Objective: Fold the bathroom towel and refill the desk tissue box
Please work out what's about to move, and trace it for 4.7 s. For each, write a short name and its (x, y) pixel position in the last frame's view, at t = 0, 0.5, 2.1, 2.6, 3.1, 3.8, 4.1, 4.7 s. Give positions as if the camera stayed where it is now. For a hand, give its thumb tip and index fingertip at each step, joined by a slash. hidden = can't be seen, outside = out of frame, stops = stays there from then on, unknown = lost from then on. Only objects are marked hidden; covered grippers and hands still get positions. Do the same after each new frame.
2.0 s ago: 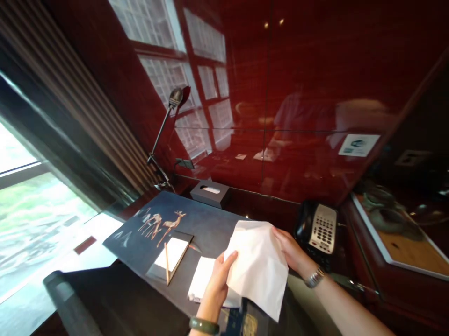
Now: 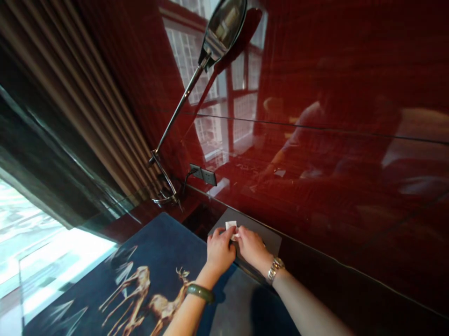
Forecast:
white tissue sheet: (232, 229) (244, 233) (251, 230) stops
blue desk mat with deer print: (165, 294) (165, 294) (165, 294) (165, 294) hidden outside outside outside
left hand: (228, 247)/(234, 229) (232, 228)/(232, 230) unknown
right hand: (240, 238)/(237, 238) (256, 250)/(256, 227) unknown

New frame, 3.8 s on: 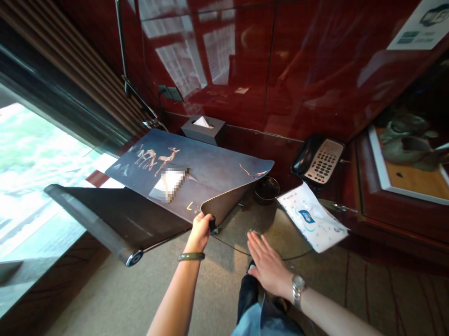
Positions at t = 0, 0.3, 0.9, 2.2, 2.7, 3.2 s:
left hand: (213, 218)/(212, 215) (215, 221)/(213, 217) (218, 220)/(214, 219) (216, 214)/(212, 220) (214, 221)/(211, 220) (229, 233)/(231, 229)
right hand: (255, 258)/(250, 234) (255, 261)/(250, 236) (263, 265)/(254, 242) (265, 259)/(255, 238) (247, 256)/(245, 234) (338, 256)/(335, 255)

